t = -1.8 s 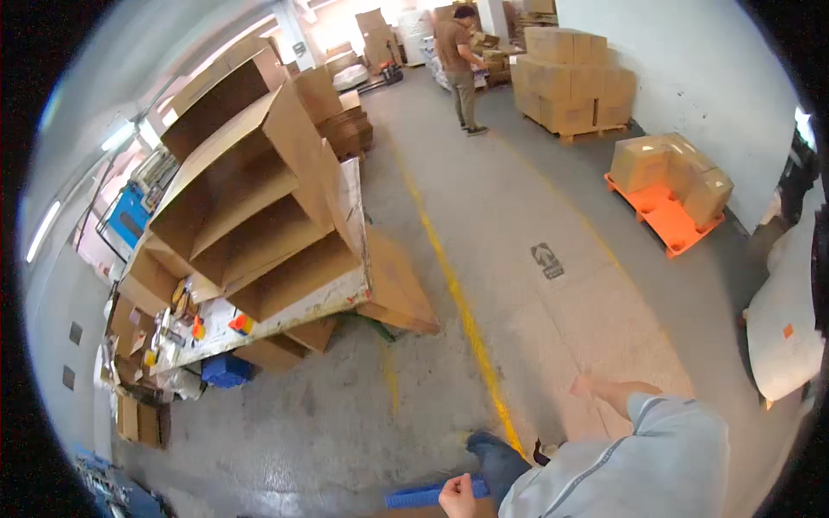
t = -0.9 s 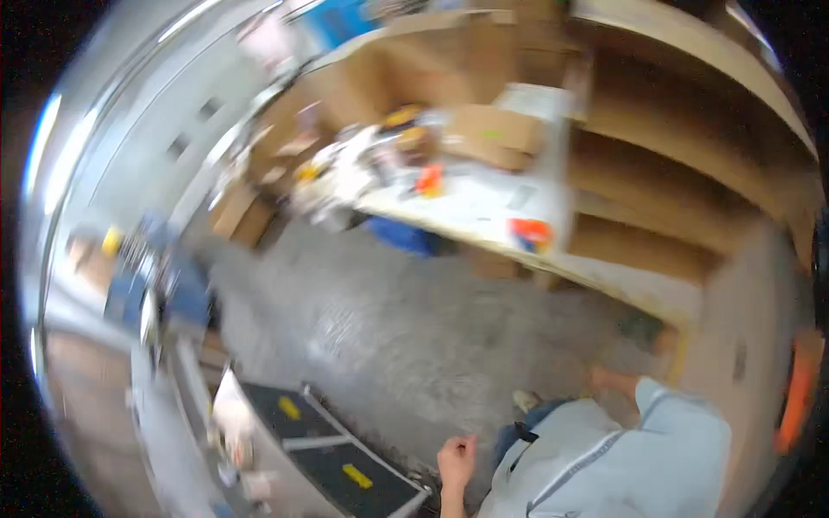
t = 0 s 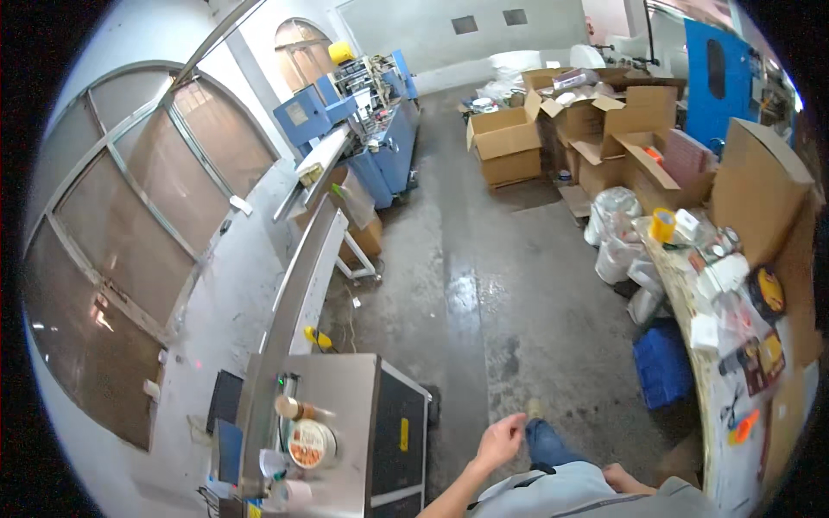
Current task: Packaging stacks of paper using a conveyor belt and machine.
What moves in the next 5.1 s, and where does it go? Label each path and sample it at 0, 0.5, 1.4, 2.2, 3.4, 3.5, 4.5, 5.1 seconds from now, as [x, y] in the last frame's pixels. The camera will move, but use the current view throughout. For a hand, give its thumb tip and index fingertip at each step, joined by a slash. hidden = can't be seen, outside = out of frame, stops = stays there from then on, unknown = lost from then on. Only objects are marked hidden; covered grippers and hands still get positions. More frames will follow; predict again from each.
yellow tape-wrapped cylindrical weight: [311, 175] [311, 175] [311, 175] [311, 175] [334, 143] [333, 143] [327, 157] [335, 143]
white paper stack: hidden hidden hidden [315, 161] [314, 159] [314, 159] [298, 186] [298, 186]
left hand: [520, 429]/[523, 415] [461, 297]/[461, 298] [367, 184]/[367, 185] [298, 177]/[298, 187] [320, 162]/[313, 168] [320, 162]/[314, 168] [293, 200]/[290, 203] [323, 154]/[315, 163]
right hand: [596, 475]/[597, 478] [538, 277]/[541, 280] [447, 214]/[451, 216] [332, 161]/[333, 163] [332, 134]/[330, 145] [331, 135]/[329, 146] [321, 149]/[322, 161] [332, 136]/[331, 148]

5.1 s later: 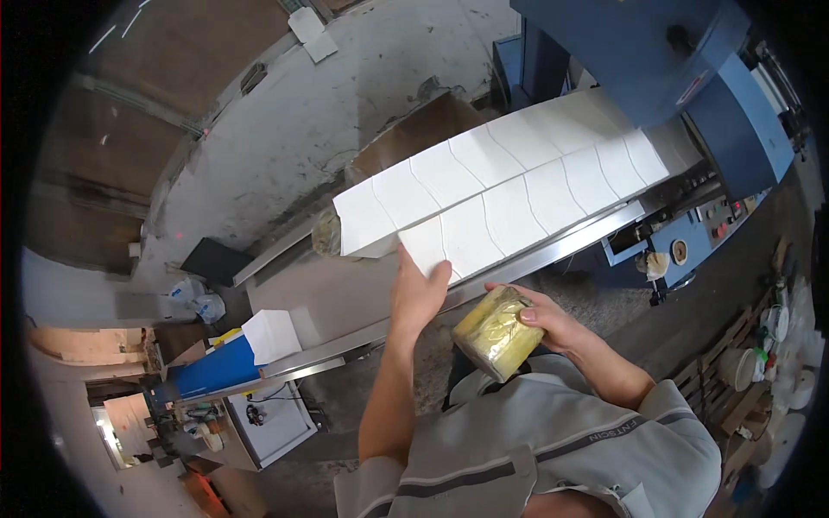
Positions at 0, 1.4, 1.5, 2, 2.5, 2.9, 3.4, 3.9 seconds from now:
yellow tape-wrapped cylindrical weight: [497, 333] [463, 326] [482, 326] [514, 320] [487, 306] [490, 304] [541, 319] [531, 305]
white paper stack: [425, 247] [294, 325] stops
white paper stack: [469, 236] [469, 236] [444, 245] [461, 229] [349, 298] [320, 311] [343, 305] [343, 305]
white paper stack: [513, 216] [513, 216] [513, 216] [513, 216] [513, 216] [513, 216] [503, 207] [487, 223]
left hand: [447, 262]/[408, 243] [404, 280]/[394, 274] [449, 254]/[424, 242] [473, 252]/[442, 227] [329, 321]/[314, 303] [387, 304]/[371, 297] [531, 226]/[475, 208] [489, 241]/[459, 215]
right hand: [521, 315]/[488, 290] [480, 304]/[460, 277] [506, 305]/[476, 277] [541, 297]/[502, 271] [505, 278]/[480, 259] [509, 278]/[485, 260] [574, 297]/[530, 272] [564, 280]/[524, 256]

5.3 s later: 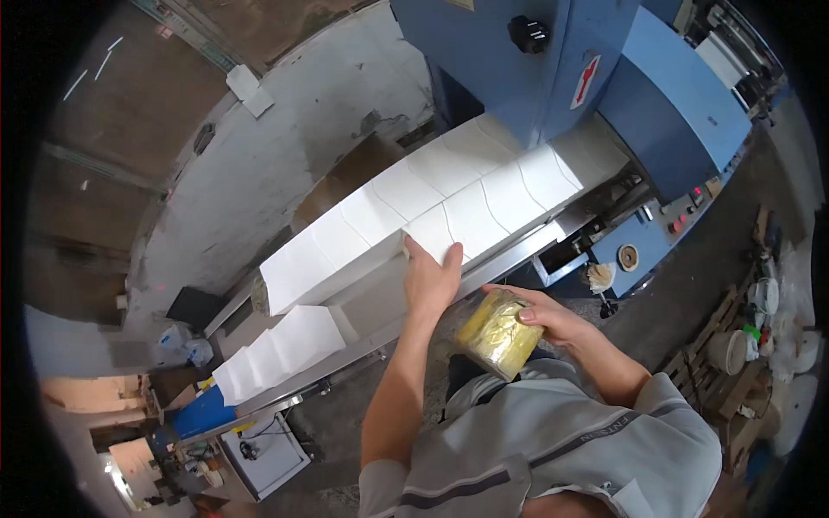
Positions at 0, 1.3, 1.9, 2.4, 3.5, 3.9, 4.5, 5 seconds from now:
yellow tape-wrapped cylindrical weight: [499, 334] [469, 314] [528, 312] [503, 302] [548, 307] [536, 301] [464, 237] [489, 228]
white paper stack: [430, 234] [338, 312] stops
white paper stack: [474, 219] [474, 219] [473, 209] [406, 269] [386, 283] stops
white paper stack: [513, 196] [513, 196] [513, 196] [513, 196] [507, 189] [485, 222] [403, 333] [416, 361]
left hand: [457, 246]/[406, 238] [411, 296]/[404, 292] [488, 228]/[444, 212] [386, 299]/[373, 288] [515, 205]/[482, 200] [457, 244]/[440, 227] [397, 371]/[382, 338] [420, 380]/[406, 343]
right hand: [521, 316]/[486, 292] [484, 288]/[458, 273] [553, 290]/[510, 270] [524, 277]/[487, 257] [573, 290]/[536, 266] [564, 278]/[523, 255] [471, 251]/[476, 197] [498, 236]/[497, 188]

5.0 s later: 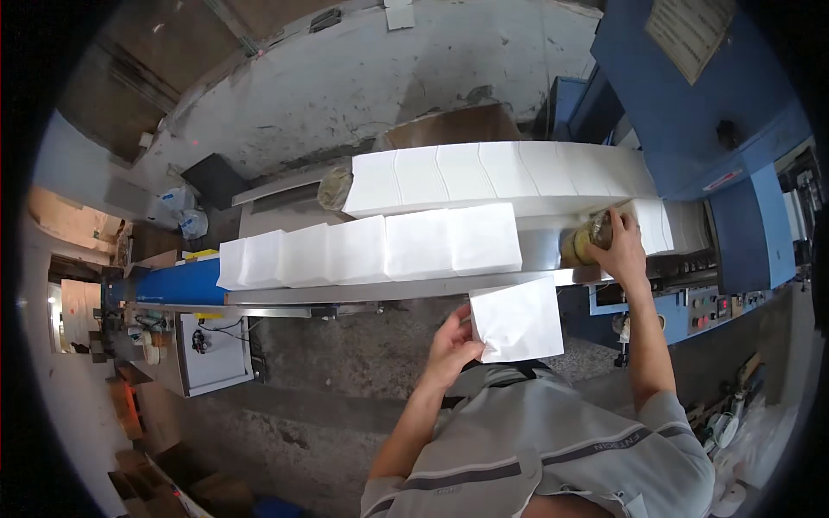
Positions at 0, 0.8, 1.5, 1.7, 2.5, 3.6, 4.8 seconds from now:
white paper stack: [517, 321] [487, 390] [361, 414] [237, 395] [134, 289] [107, 298] hidden
left hand: [480, 345]/[474, 304] [473, 384]/[478, 357] [369, 416]/[362, 382] [276, 399]/[270, 368] [228, 405]/[235, 406] [213, 376]/[216, 379] [420, 410]/[416, 408]
right hand: [593, 249]/[611, 210] [535, 369]/[515, 353] [392, 407]/[405, 371] [287, 390]/[295, 354] [144, 283]/[152, 276] [154, 297]/[157, 296] [530, 471]/[526, 462]

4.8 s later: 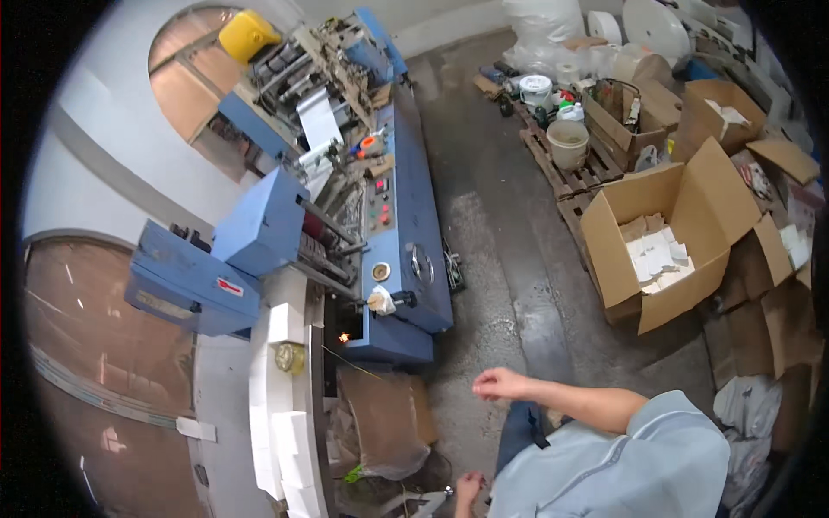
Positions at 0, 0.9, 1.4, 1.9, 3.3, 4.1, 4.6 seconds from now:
left hand: [481, 472]/[483, 474] [478, 405]/[480, 407] [503, 366]/[514, 373] [494, 339]/[506, 346] [506, 316]/[511, 323] [472, 401]/[479, 404] [370, 434]/[360, 435]
right hand: [475, 389]/[476, 391] [386, 177]/[392, 182] [364, 178]/[368, 184] [364, 176]/[367, 181] [369, 181]/[366, 172] [481, 306]/[479, 303] [435, 314]/[435, 312]

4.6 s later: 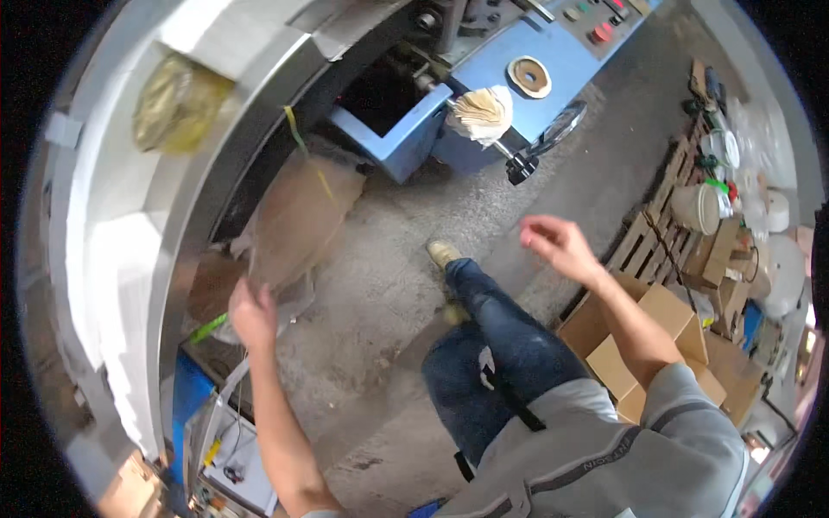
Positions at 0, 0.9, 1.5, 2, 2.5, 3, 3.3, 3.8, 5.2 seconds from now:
small whitish ring-shaped wheel: [528, 76] [576, 72] [384, 172] [289, 87] [324, 127] [354, 162] [370, 180] [418, 241] [430, 248]
left hand: [261, 288]/[244, 279] [245, 317]/[240, 311] unknown
right hand: [530, 236]/[527, 223] [597, 75]/[596, 84] [405, 171]/[393, 171] [303, 88]/[299, 79] [297, 48]/[297, 37] [328, 127]/[332, 119] [376, 184]/[379, 179] [424, 245]/[428, 240] [436, 252]/[441, 248]

